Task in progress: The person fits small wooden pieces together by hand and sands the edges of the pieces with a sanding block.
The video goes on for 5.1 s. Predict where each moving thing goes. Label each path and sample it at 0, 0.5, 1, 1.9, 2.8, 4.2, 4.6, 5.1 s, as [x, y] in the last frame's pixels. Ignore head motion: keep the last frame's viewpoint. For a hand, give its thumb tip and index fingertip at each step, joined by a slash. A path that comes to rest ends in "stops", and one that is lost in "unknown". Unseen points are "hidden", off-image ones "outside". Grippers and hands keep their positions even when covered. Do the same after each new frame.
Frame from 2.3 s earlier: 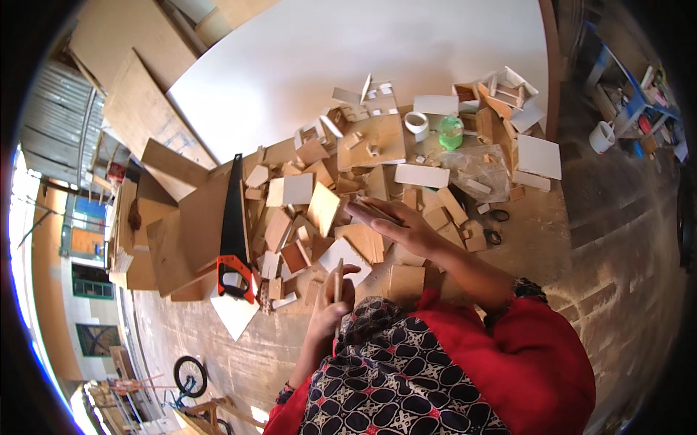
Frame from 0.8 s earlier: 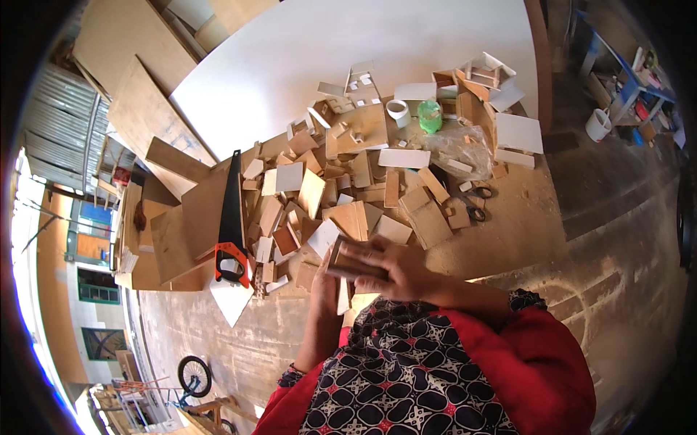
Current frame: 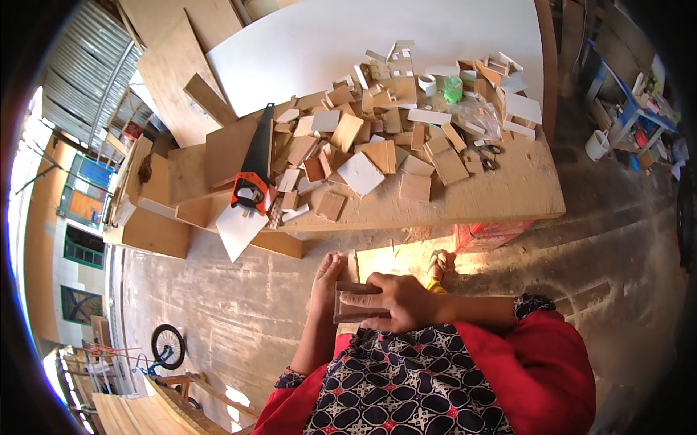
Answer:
dark brown sanding block: [359, 302] [377, 258] [378, 263] [424, 183] [407, 171] [429, 201] [418, 198] [409, 205]
narrow wooden piece with white face: [352, 277] [364, 300] [370, 237] [392, 229] [386, 233] [416, 244] [400, 226] [388, 214]
left hand: [336, 255]/[342, 250] [351, 265]/[357, 252] [357, 223]/[376, 227] [378, 183]/[387, 181] [377, 197]/[391, 202] [417, 231]/[433, 224] [411, 235]/[409, 219] [412, 223]/[390, 199]
right hand: [367, 315]/[346, 288] [375, 289]/[363, 259] [385, 279]/[365, 244] [426, 221]/[408, 193] [404, 208]/[394, 169] [434, 214]/[426, 180] [419, 220]/[409, 181] [414, 226]/[404, 190]

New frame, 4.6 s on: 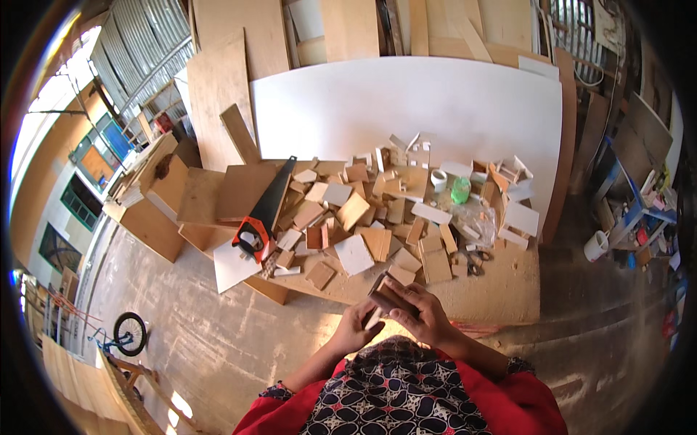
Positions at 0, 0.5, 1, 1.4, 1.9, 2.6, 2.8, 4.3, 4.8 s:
dark brown sanding block: [392, 297] [383, 300] [400, 283] [383, 279] [395, 274] [387, 305] [387, 297] [408, 272] [402, 297]
narrow wooden piece with white face: [374, 313] [366, 299] [384, 276] [369, 286] [372, 300] [373, 295] [377, 290] [386, 288] [376, 306]
left hand: [381, 323]/[383, 309] [385, 313]/[371, 287] [385, 312]/[366, 279] [378, 302]/[359, 270] [380, 301]/[369, 273] [361, 296]/[377, 285] [373, 319]/[378, 287] [386, 305]/[383, 295] [371, 311]/[374, 296]
right hand: [389, 315]/[388, 280] [383, 318]/[382, 287] [395, 303]/[392, 278] [383, 299]/[379, 270] [391, 290]/[391, 260] [385, 323]/[380, 295] [385, 314]/[384, 285] [405, 284]/[407, 257] [403, 310]/[399, 279]

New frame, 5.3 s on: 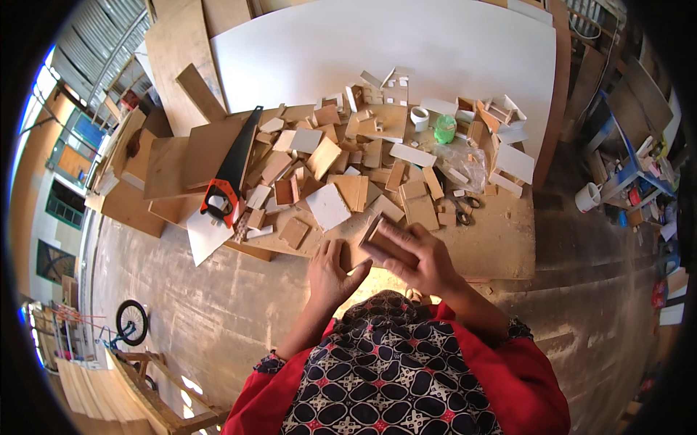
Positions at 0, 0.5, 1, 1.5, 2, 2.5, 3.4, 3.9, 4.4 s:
dark brown sanding block: [388, 243] [363, 283] [371, 252] [396, 216] [365, 273] [381, 226] [382, 234] [401, 243] [409, 236]
narrow wooden piece with white face: [353, 254] [362, 248] [355, 250] [367, 254] [372, 243] [357, 260] [375, 257] [343, 226] [362, 233]
left hand: [362, 263]/[346, 248] [358, 263]/[366, 256] [351, 250]/[359, 244] [357, 251]/[365, 254] [366, 256]/[379, 257] [361, 260]/[377, 258] [371, 248]/[388, 236] [345, 224]/[342, 204] [362, 235]/[370, 218]
right hand: [385, 263]/[383, 226] [365, 298]/[357, 263] [369, 271]/[365, 237] [387, 237]/[391, 198] [368, 287]/[361, 251] [370, 260]/[370, 223] [376, 253]/[380, 216] [406, 245]/[396, 226] [400, 247]/[410, 218]

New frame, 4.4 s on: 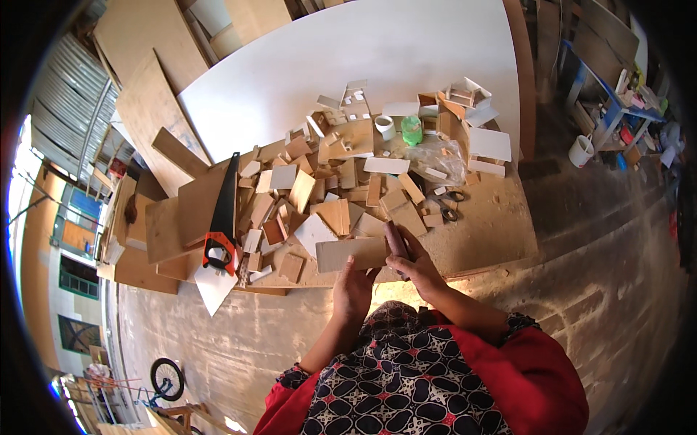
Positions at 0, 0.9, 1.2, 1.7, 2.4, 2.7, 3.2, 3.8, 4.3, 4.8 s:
dark brown sanding block: [396, 248] [411, 242] [412, 238] [387, 279] [411, 240] [392, 268] [447, 219] [471, 218] stops
narrow wooden piece with white face: [351, 254] [379, 283] [383, 276] [376, 279] [374, 270] [364, 265] [370, 282] [360, 269] [340, 287] [358, 286]
left hand: [350, 258]/[356, 239] [370, 302]/[383, 283] [379, 294]/[390, 282] [380, 302]/[387, 288] [370, 290]/[374, 268] [362, 287]/[362, 264] [364, 299]/[371, 286] [357, 275]/[359, 261] [303, 275]/[352, 263] [326, 267]/[369, 262]
right hand: [389, 260]/[396, 229] [416, 270]/[401, 228] [404, 258]/[408, 217] [381, 293]/[380, 253] [402, 258]/[408, 216] [387, 281]/[383, 251] [442, 229]/[449, 201] [377, 272]/[372, 264] [400, 238]/[405, 207] [428, 222]/[415, 221]

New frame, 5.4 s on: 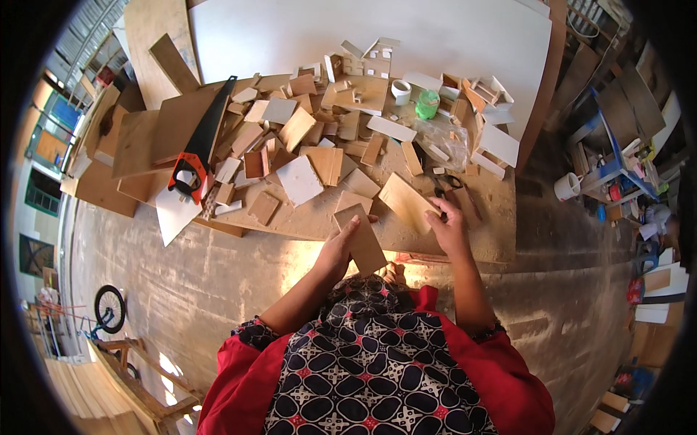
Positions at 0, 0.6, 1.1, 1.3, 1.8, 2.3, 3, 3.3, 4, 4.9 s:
narrow wooden piece with white face: [359, 239] [394, 216] [401, 209] [447, 189] [430, 197] [412, 217] [404, 205] [403, 206] [402, 210] [399, 213]
wide rectangular plywood panel: [408, 203] [416, 229] [416, 229] [408, 217] [395, 204] [386, 215] [384, 202] [380, 203] [378, 215] [372, 211]
left hand: [354, 216]/[371, 220] [399, 224]/[404, 209] [404, 228]/[405, 214] [393, 224]/[396, 209] [380, 218]/[369, 180] [388, 227]/[392, 217] [388, 221]/[393, 216] [384, 221]/[387, 215] [381, 225]/[382, 217] [378, 227]/[377, 210]
right hand: [425, 212]/[428, 201] [409, 209]/[408, 197] [426, 198]/[427, 187] [472, 183]/[472, 178] [436, 192]/[441, 184] [408, 225]/[410, 217] [406, 227]/[407, 209] [404, 234]/[403, 221] [407, 235]/[418, 235] [402, 244]/[406, 236]

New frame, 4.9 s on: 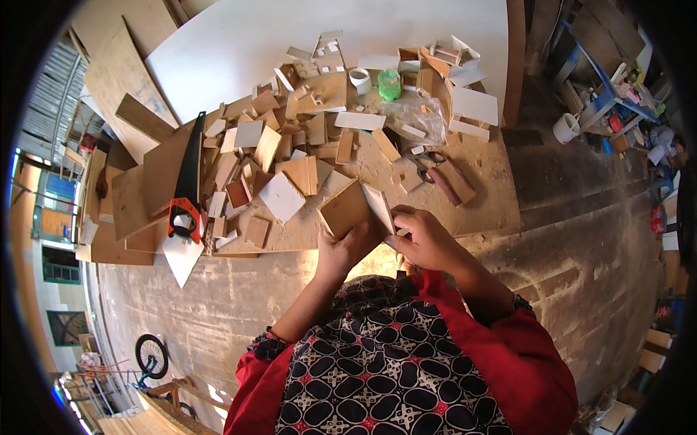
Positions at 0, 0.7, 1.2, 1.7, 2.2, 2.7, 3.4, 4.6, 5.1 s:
narrow wooden piece with white face: [378, 208] [374, 216] [374, 217] [379, 206] [345, 223] [311, 245] [297, 241] [298, 241] [295, 247]
wide rectangular plywood panel: [348, 214] [349, 227] [351, 229] [357, 217] [329, 237] [298, 259] [284, 259] stops
left hand: [362, 226]/[359, 209] [322, 203]/[357, 201] [346, 216]/[357, 218] [338, 198]/[362, 196] [298, 227]/[322, 221] [270, 256]/[292, 249] [250, 260]/[281, 241] [256, 265]/[281, 243] [252, 265]/[278, 247]
right hand: [389, 239]/[391, 230] [381, 230]/[397, 234] [380, 225]/[385, 229] [387, 200]/[386, 212] [371, 183]/[369, 184] [338, 171]/[337, 166] [314, 129]/[318, 122] [301, 126]/[296, 119] [237, 138]/[236, 129]

